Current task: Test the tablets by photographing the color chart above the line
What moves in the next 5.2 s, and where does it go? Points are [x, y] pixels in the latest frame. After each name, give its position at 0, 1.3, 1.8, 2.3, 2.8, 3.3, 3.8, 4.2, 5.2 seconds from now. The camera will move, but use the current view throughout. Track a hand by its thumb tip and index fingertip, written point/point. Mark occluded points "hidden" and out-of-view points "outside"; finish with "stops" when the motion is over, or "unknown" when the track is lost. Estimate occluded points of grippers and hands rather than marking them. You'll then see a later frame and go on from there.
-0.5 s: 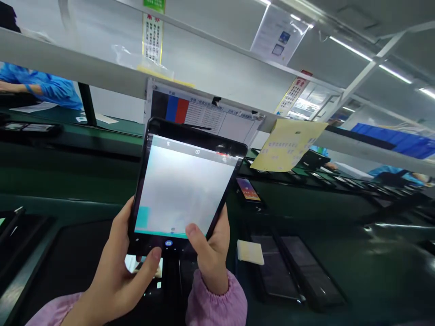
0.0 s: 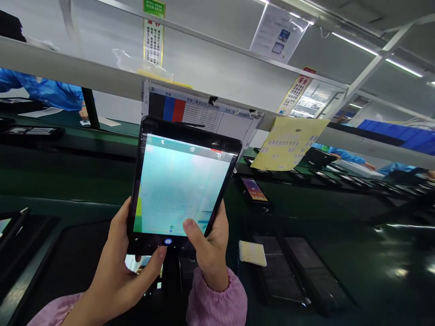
black tablet: [182, 186] [158, 199] [172, 193] [184, 188] [126, 242] [84, 264] [84, 263] [85, 262] [97, 243]
folded white cloth: [252, 253] [252, 253] [252, 253] [252, 253] [252, 253] [224, 234] [194, 214] [131, 203] [119, 201]
right hand: [187, 212]/[192, 188] [169, 224]/[187, 196] unknown

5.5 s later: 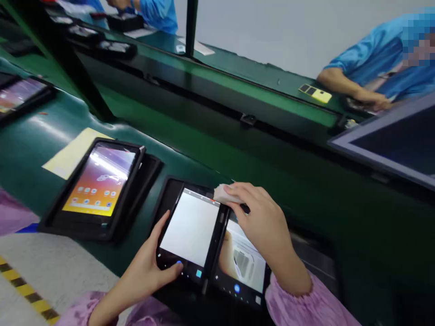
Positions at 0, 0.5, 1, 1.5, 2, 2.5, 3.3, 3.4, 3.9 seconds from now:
black tablet: [190, 233] [186, 231] [186, 233] [184, 232] [178, 235] outside outside outside outside
folded white cloth: [229, 194] [227, 195] [227, 196] [274, 226] outside outside stops
left hand: [179, 256]/[165, 211] [175, 263]/[165, 212] [173, 266]/[163, 212] [173, 268]/[162, 210] [163, 234]/[158, 214] unknown
right hand: [234, 196]/[224, 188] [234, 198]/[223, 192] [234, 198]/[223, 191] [277, 230]/[274, 214] outside outside/[274, 259] outside/[318, 294] outside/[321, 296] outside/[331, 311]

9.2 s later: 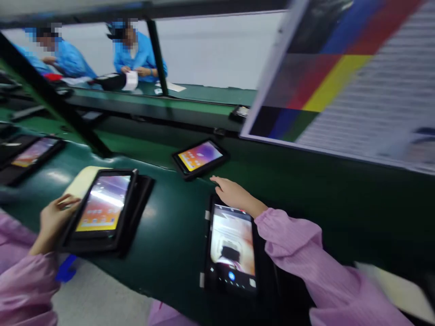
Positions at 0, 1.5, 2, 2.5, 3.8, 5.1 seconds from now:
blue pen: hidden outside outside outside [258, 254] [258, 255]
right hand: [215, 188]/[207, 180] outside outside outside [230, 238]/[244, 249] [230, 240]/[243, 251]

